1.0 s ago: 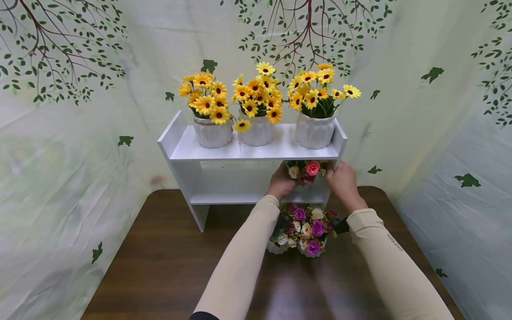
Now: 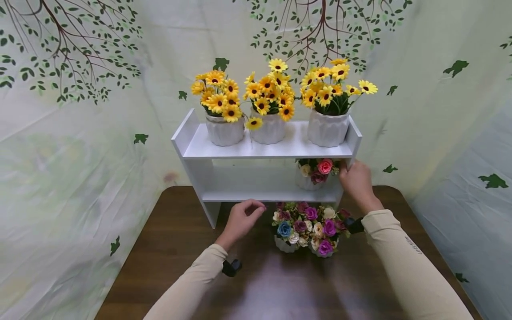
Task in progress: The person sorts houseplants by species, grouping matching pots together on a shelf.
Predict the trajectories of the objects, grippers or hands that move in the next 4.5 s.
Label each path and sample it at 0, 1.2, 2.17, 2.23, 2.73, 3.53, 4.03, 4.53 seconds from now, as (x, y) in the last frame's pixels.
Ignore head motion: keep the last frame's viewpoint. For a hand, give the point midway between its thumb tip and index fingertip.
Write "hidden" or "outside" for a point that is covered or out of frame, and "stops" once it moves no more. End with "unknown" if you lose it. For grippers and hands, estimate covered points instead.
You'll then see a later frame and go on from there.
white pot of blue, mauve and white roses: (291, 229) (291, 229) (292, 229) (291, 229) (279, 233) (257, 239) (243, 226) (228, 212)
left hand: (259, 209) (286, 235) stops

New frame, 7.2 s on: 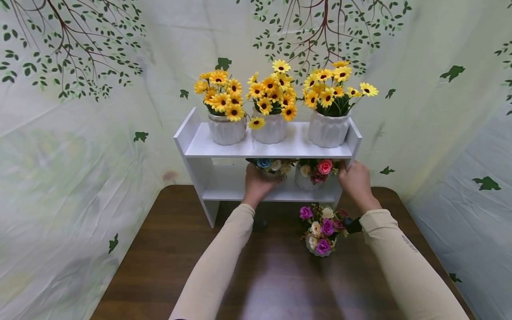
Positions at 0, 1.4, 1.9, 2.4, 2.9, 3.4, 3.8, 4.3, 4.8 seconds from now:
white pot of magenta and cream roses: (321, 231) (321, 231) (321, 231) (313, 234) (270, 238) (224, 233) (218, 189) (226, 178) (221, 173)
left hand: (263, 168) (316, 238) (316, 239) (308, 242) (267, 252) (224, 243) (218, 203) (226, 186) (220, 172)

